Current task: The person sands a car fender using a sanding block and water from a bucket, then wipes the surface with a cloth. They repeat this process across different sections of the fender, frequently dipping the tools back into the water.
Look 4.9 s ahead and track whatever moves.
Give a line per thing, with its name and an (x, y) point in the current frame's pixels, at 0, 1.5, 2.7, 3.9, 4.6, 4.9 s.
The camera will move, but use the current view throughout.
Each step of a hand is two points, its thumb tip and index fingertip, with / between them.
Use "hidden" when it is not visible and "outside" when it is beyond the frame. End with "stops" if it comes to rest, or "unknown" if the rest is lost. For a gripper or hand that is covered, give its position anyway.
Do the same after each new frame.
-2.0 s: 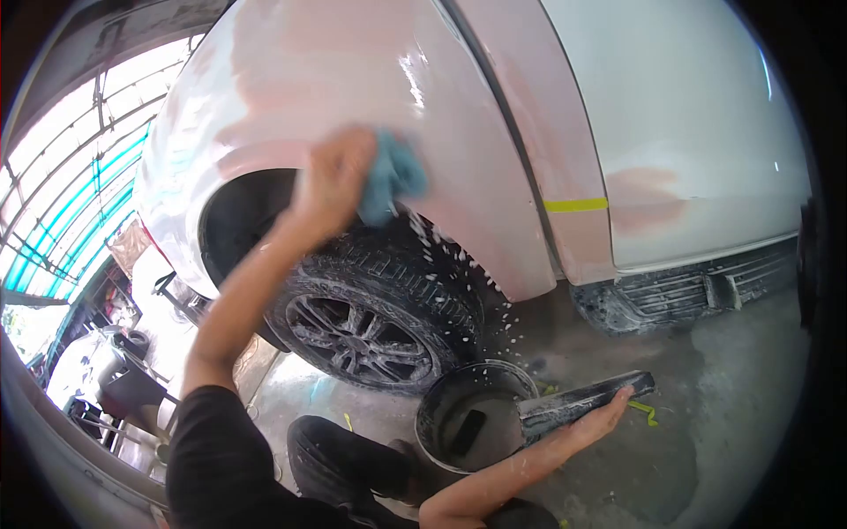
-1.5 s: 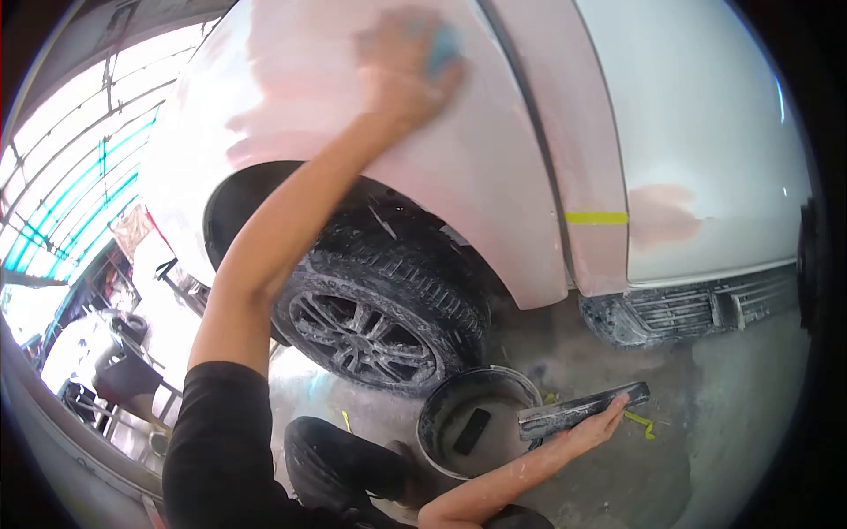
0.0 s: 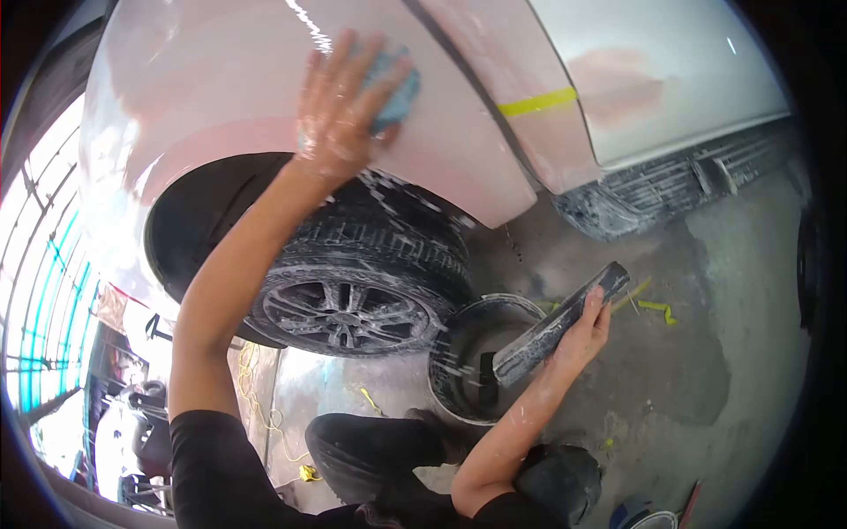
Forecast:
blue cloth: (392, 89) hidden (307, 64) (294, 78) (316, 48) (318, 49)
long sanding block with sandpaper: (559, 325) (589, 329) (475, 198) (451, 150) (484, 192) (482, 205)
left hand: (390, 115)/(405, 61) (525, 404)/(521, 398) (311, 63)/(318, 35) (314, 63)/(317, 37) (311, 55)/(334, 30) (313, 54)/(334, 30)
right hand: (600, 290)/(593, 283) (626, 295)/(622, 295) (457, 215)/(488, 171) (436, 180)/(460, 127) (458, 209)/(498, 172) (458, 223)/(500, 187)

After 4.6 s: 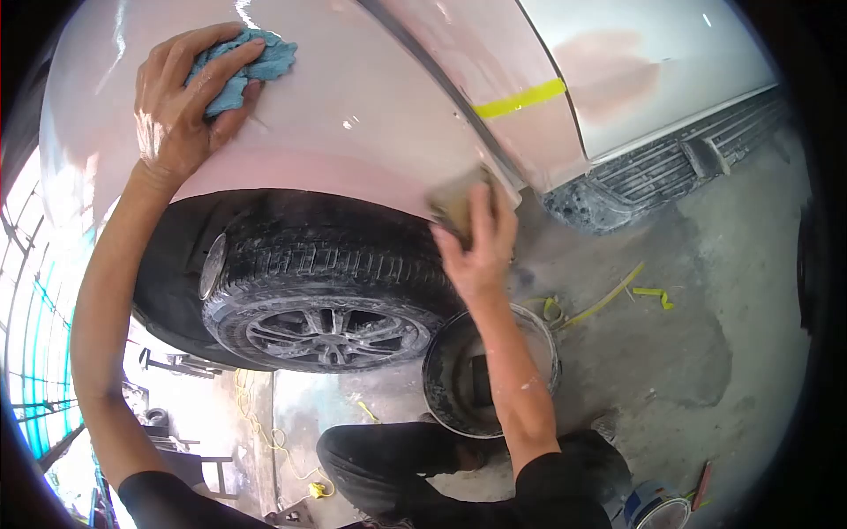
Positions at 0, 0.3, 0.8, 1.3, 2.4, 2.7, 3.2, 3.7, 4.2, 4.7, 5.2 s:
long sanding block with sandpaper: (463, 208) (462, 220) (473, 219) (460, 201) (424, 188) (478, 239) (466, 210) (469, 219) (450, 197) (430, 189) (433, 198)
right hand: (435, 228)/(478, 184) (437, 241)/(481, 199) (441, 241)/(480, 201) (443, 226)/(461, 176) (408, 212)/(434, 158) (467, 225)/(519, 205) (427, 217)/(479, 188) (432, 226)/(485, 192) (406, 205)/(458, 162) (387, 204)/(426, 141) (378, 216)/(428, 152)

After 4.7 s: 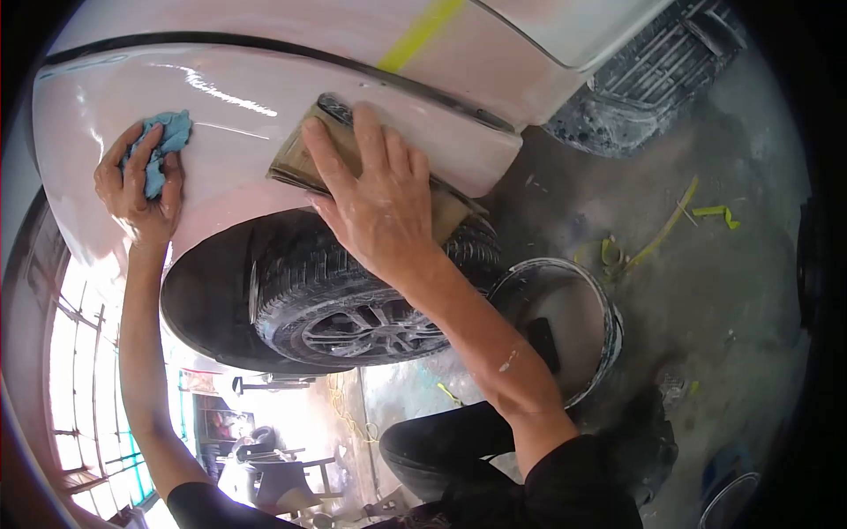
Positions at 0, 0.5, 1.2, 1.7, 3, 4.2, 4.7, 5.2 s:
long sanding block with sandpaper: (364, 172) (375, 179) (457, 181) (325, 169) (394, 189) (457, 211) (471, 213) (494, 218)
right hand: (333, 202)/(327, 129) (335, 215)/(334, 140) (428, 201)/(462, 149) (309, 202)/(278, 138) (355, 204)/(407, 147) (473, 174)/(511, 166) (492, 171)/(517, 168) (533, 170)/(518, 171)

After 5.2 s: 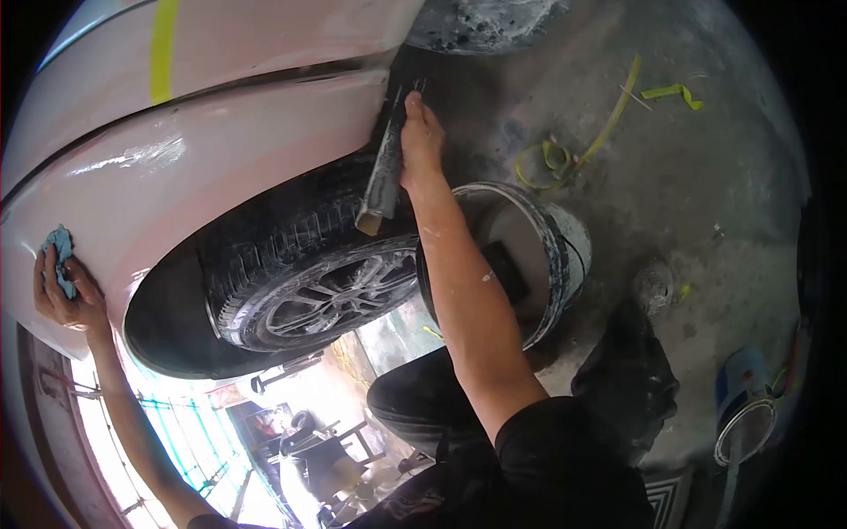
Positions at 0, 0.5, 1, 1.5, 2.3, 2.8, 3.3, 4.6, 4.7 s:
long sanding block with sandpaper: (389, 161) (360, 169) (377, 149) (387, 157) (364, 159) (353, 165) (380, 153) (265, 144) (284, 140)
right hand: (414, 96)/(404, 102) (389, 100)/(384, 99) (393, 80)/(396, 80) (409, 95)/(405, 98) (357, 109)/(393, 84) (350, 118)/(386, 90) (393, 87)/(387, 91) (244, 175)/(249, 115) (266, 167)/(271, 108)

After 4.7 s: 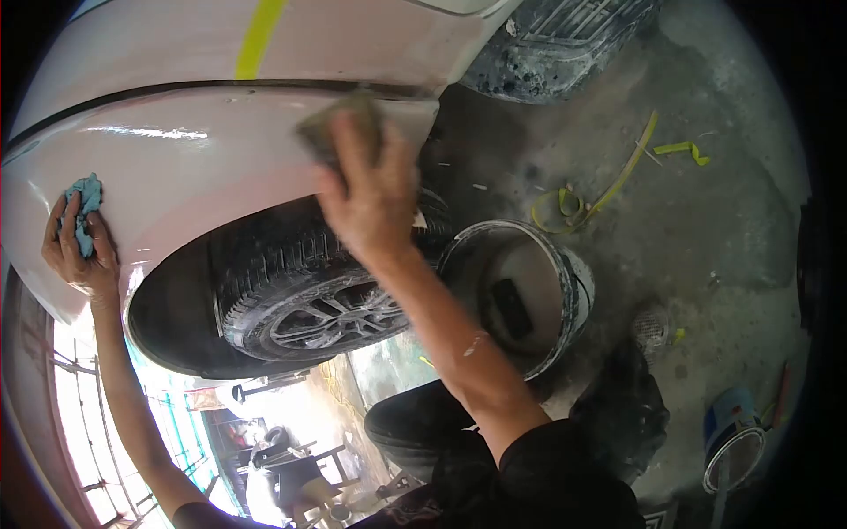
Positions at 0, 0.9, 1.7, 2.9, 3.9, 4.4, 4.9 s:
long sanding block with sandpaper: (352, 148) (410, 177) (284, 159) (412, 194) (349, 194) (394, 198) (342, 194)
right hand: (327, 170)/(348, 115) (397, 149)/(429, 113) (284, 184)/(276, 127) (433, 134)/(436, 137) (336, 169)/(387, 137) (418, 139)/(434, 138) (330, 175)/(373, 137)

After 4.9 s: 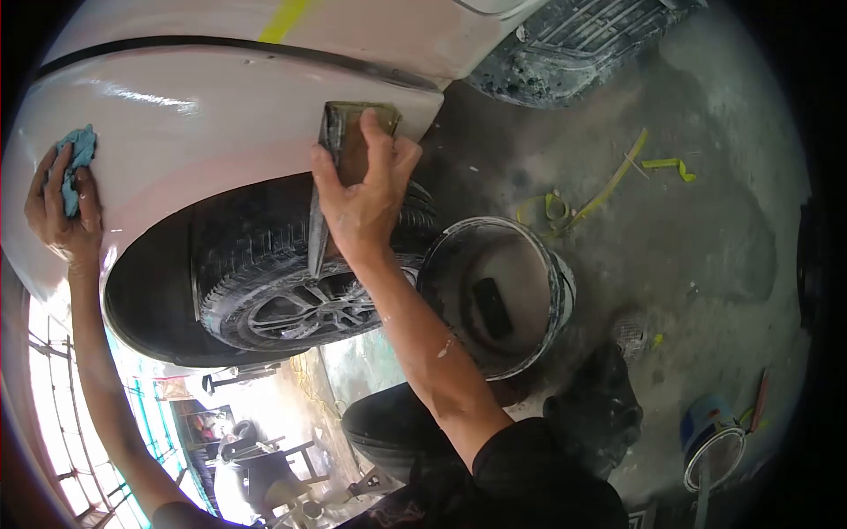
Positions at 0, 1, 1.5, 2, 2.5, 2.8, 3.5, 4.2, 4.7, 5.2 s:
blue cloth: (75, 163) (74, 165) (69, 181) (69, 179) (70, 170) (70, 168) (74, 163) (74, 163) (142, 145) hidden
long sanding block with sandpaper: (347, 172) (371, 160) (317, 128) (252, 147) (242, 133) (314, 126) (406, 173) (368, 176) (475, 211) (559, 204)
left hand: (72, 170)/(66, 149) (72, 170)/(64, 146) (71, 176)/(53, 164) (75, 178)/(55, 165) (73, 173)/(58, 152) (71, 174)/(58, 151) (73, 168)/(67, 143) (74, 167)/(66, 145) (154, 150)/(142, 115) (461, 150)/(477, 128)
right hand: (337, 151)/(384, 119) (354, 135)/(398, 92) (318, 166)/(290, 125) (254, 180)/(224, 134) (249, 159)/(225, 106) (308, 157)/(288, 109) (403, 138)/(442, 112) (373, 137)/(419, 119) (515, 160)/(490, 162) (609, 151)/(573, 150)

